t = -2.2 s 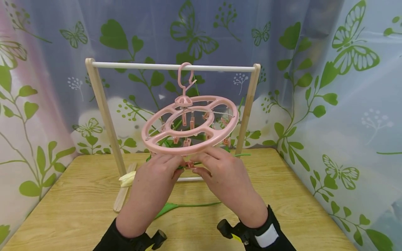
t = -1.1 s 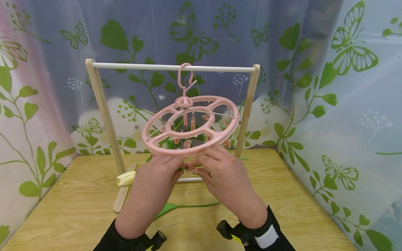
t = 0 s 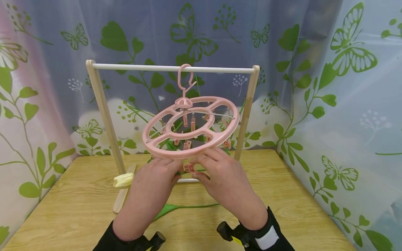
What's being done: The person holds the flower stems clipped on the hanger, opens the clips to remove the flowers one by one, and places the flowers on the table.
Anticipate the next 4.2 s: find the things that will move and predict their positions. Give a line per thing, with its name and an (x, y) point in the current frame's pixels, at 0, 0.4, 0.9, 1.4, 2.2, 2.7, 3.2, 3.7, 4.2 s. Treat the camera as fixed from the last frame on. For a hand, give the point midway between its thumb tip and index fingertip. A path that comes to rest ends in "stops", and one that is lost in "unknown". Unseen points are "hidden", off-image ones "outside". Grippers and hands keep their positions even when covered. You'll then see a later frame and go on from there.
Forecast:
yellow tulip: (170, 173) (169, 175) (167, 175) (168, 176) (165, 172) (166, 170) stops
left hand: (182, 175) (182, 176) (181, 176) (181, 178) (179, 174) (177, 172) (175, 169) stops
right hand: (193, 167) (192, 165) (196, 157) (203, 161) (206, 171) (207, 168) (203, 169) stops

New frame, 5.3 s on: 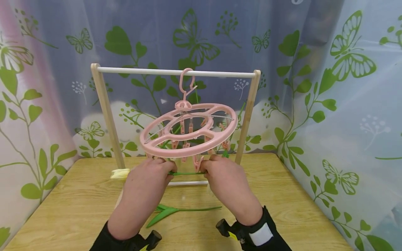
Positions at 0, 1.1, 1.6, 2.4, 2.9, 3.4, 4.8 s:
yellow tulip: (168, 174) (169, 174) (170, 175) (171, 177) (172, 177) (172, 177) (173, 180)

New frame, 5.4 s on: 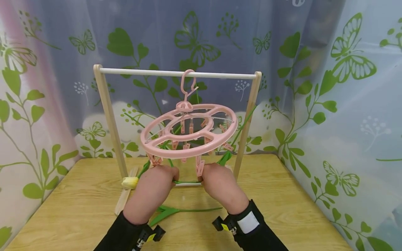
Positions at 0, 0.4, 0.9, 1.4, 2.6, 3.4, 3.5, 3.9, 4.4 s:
yellow tulip: (175, 182) (175, 183) (176, 183) (176, 186) (177, 190) (178, 193) stops
left hand: (178, 180) (177, 180) (178, 179) (177, 182) (176, 186) stops
right hand: (202, 177) (201, 177) (201, 178) (201, 178) (200, 180) (200, 186) (200, 187) stops

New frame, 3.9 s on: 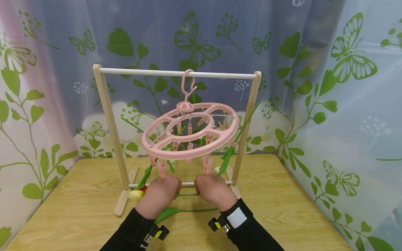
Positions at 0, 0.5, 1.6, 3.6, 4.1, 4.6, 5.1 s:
yellow tulip: (178, 195) (178, 196) (179, 202) (179, 204) hidden hidden hidden
left hand: (176, 187) (176, 188) (176, 193) (176, 194) (184, 199) unknown
right hand: (202, 188) (200, 190) (200, 193) (196, 192) (189, 204) (184, 213) (184, 206)

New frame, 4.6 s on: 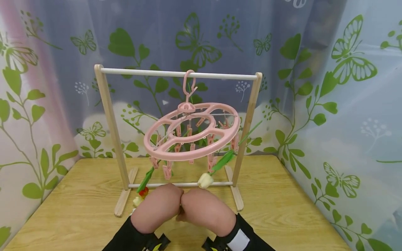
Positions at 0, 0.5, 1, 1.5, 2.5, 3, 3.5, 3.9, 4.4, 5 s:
pink round clip hanger: (192, 130) (192, 130) (192, 130) (189, 130) (177, 130) (170, 129) (183, 131) (177, 130) stops
cream white tulip: (231, 155) (231, 155) (231, 155) (231, 155) (231, 155) (231, 155) (231, 155) (231, 155) (171, 177) (173, 176)
right hand: (184, 214) (184, 207) (204, 175) (213, 160) (205, 144) (188, 156) (209, 141) (206, 143) (206, 145) (212, 145)

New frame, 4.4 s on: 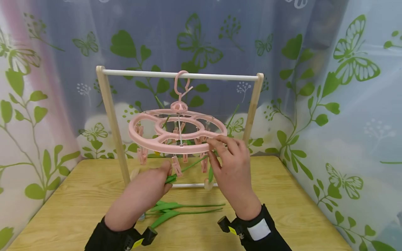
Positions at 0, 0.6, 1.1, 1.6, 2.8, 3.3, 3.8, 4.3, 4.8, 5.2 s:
cream white tulip: (173, 178) (175, 177) (177, 173) (182, 168) (185, 171) (183, 171) (181, 172) (179, 172) (177, 168) (176, 169)
left hand: (173, 181) (172, 177) (175, 174) (177, 167) (179, 169) (178, 170) (177, 173) (176, 172) (172, 170) (172, 171)
right hand: (208, 145) (213, 145) (208, 155) (200, 155) (196, 163) (197, 163) (197, 162) (201, 160) (204, 166) (206, 169)

